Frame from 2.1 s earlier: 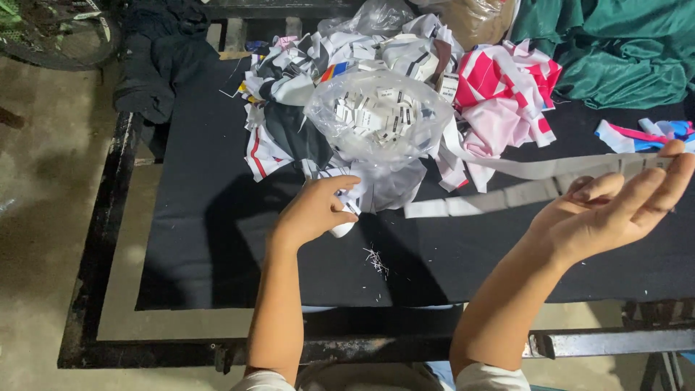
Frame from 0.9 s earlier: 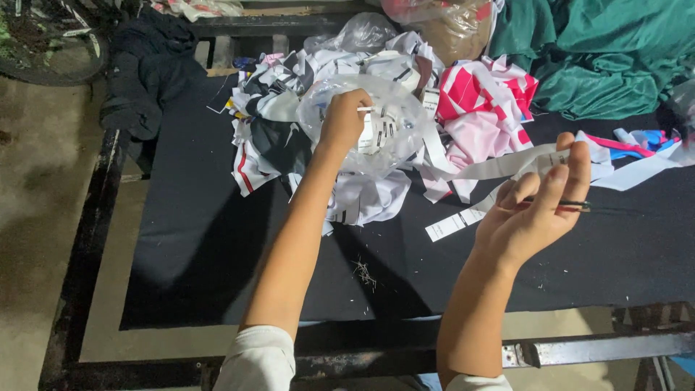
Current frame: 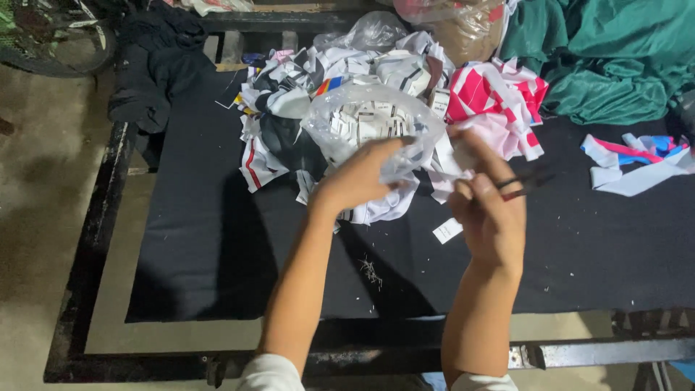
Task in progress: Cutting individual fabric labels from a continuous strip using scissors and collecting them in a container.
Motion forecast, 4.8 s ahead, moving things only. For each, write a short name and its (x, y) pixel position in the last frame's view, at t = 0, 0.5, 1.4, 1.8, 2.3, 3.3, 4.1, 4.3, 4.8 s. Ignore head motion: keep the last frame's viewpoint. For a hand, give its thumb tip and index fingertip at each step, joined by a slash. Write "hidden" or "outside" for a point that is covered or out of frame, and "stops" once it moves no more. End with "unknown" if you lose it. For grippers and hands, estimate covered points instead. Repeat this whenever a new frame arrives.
white printed label strip: (451, 195) (404, 184) (400, 233) (397, 202) (414, 188) (413, 206) (383, 201) (381, 199) (403, 184)
red and green thread snips: (521, 187) (498, 185) (482, 231) stops
left hand: (399, 185)/(408, 151) (378, 199)/(381, 196) (399, 232)/(408, 226) (343, 203)/(346, 195) (292, 182)/(290, 169) (388, 227)/(393, 213) (335, 198)/(329, 195) (336, 192)/(329, 193) (306, 178)/(303, 176)
right hand: (480, 173)/(468, 129) (466, 172)/(455, 143) (391, 245)/(386, 200) (457, 207)/(450, 190) (524, 189)/(532, 176) (382, 235)/(379, 207) (408, 209)/(408, 190) (416, 206)/(412, 186) (502, 194)/(502, 170)

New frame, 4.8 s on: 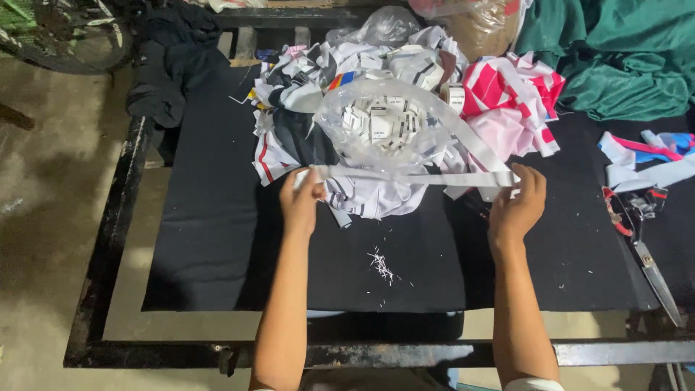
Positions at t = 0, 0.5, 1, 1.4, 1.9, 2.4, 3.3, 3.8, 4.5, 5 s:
white printed label strip: (413, 179) (417, 193) (415, 192) (412, 190) (463, 177) (450, 187) (413, 202) (369, 198) (398, 195) (402, 195)
red and green thread snips: (482, 213) (482, 213) (482, 213) (482, 213) (482, 213) (482, 213) (482, 213) (482, 213) (482, 213) (444, 210)
large tailor scissors with wrapped handles: (641, 245) (642, 253) (642, 214) (609, 164) (426, 159) (415, 168) (491, 158) (545, 161) (510, 152) (506, 156)
left hand: (316, 173)/(314, 170) (339, 189)/(339, 187) (338, 189)/(339, 187) (337, 186)/(335, 177) (378, 201)/(380, 209) (371, 207)/(374, 200) (385, 210)/(390, 188) (253, 176)/(247, 171) (321, 186)/(319, 182) (336, 153)/(338, 144)
right hand: (513, 191)/(514, 166) (607, 190)/(624, 186) (615, 225)/(658, 231) (585, 168)/(633, 153) (399, 202)/(389, 177) (404, 203)/(423, 184) (453, 189)/(498, 163) (498, 190)/(555, 172) (515, 183)/(517, 152) (497, 236)/(505, 233)

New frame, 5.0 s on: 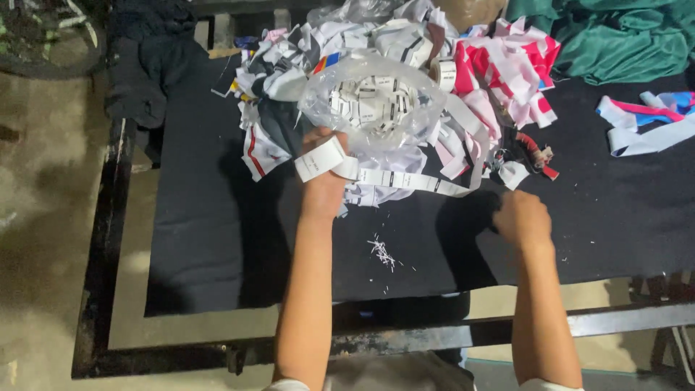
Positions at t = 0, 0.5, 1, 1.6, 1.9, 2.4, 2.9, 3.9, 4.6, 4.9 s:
white printed label strip: (396, 180) (357, 169) (398, 162) (404, 162) (395, 164) (379, 189) (362, 185) (375, 180) stops
red and green thread snips: (454, 198) (407, 195) (448, 159) (454, 131) (449, 134) (433, 131) (437, 128) (426, 158) (403, 163) (399, 163)
left hand: (323, 142)/(325, 132) (336, 170)/(327, 151) (347, 173)/(368, 138) (392, 193)/(401, 141) (392, 189)/(391, 145) (383, 175)/(388, 149) (355, 155)/(352, 137) (382, 172)/(377, 139) (381, 176)/(382, 141) (380, 177)/(383, 142)
right hand: (497, 214)/(505, 209) (385, 202)/(385, 147) (425, 176)/(416, 132) (436, 141)/(425, 115) (428, 144)/(420, 116) (418, 135)/(433, 118) (427, 131)/(424, 121) (435, 138)/(426, 162) (407, 155)/(408, 165) (403, 155)/(404, 163)

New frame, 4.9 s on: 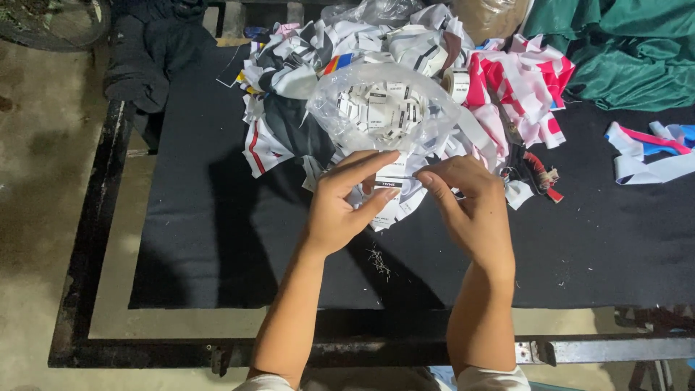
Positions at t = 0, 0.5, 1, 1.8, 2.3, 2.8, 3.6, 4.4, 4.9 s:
white printed label strip: (389, 195) (388, 197) (390, 198) (391, 199) (391, 200) (392, 202) (392, 205) (386, 209) (435, 200)
left hand: (393, 191)/(399, 156) (391, 191)/(397, 156) (393, 192)/(400, 157) (393, 192)/(401, 156) (393, 193)/(401, 156) (395, 194)/(402, 158) (398, 193)/(406, 158) (387, 191)/(388, 153) (404, 249)/(423, 221)
right hand: (418, 171)/(417, 178) (423, 168)/(419, 178) (414, 170)/(412, 177) (416, 169)/(415, 176) (418, 168)/(416, 172) (411, 171)/(409, 173) (402, 172)/(402, 172) (428, 186)/(429, 172) (441, 179)/(425, 162)

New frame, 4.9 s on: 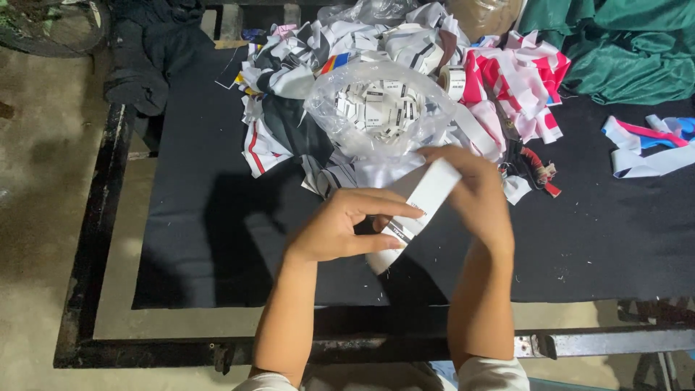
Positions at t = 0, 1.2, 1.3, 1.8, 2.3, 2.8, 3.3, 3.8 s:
white printed label strip: (431, 193) (506, 222) (470, 207) (432, 202) (403, 241) (428, 206) (425, 212) (466, 144)
large tailor scissors with wrapped handles: (513, 146) (513, 146) (513, 146) (513, 146) (513, 146) (513, 146) (507, 157) (575, 122)
pink and red striped fabric: (515, 87) (515, 87) (515, 87) (515, 87) (515, 87) (519, 88) (516, 83) (579, 68)
bunch of cut white labels: (397, 232) (378, 112) (381, 117) hidden hidden hidden hidden hidden
left hand: (402, 241)/(419, 213) (378, 119)/(383, 104) (383, 126)/(389, 112) (410, 191)/(406, 185) (444, 189)/(449, 174) (425, 168)/(433, 158) (410, 253)/(399, 235) (463, 169)/(458, 169)
right hand: (438, 172)/(421, 157) (516, 194)/(511, 157) (506, 227)/(484, 171) (475, 195)/(481, 157) (518, 132)/(524, 124) (488, 121)/(508, 116) (526, 113)/(538, 110) (669, 32)/(666, 28)

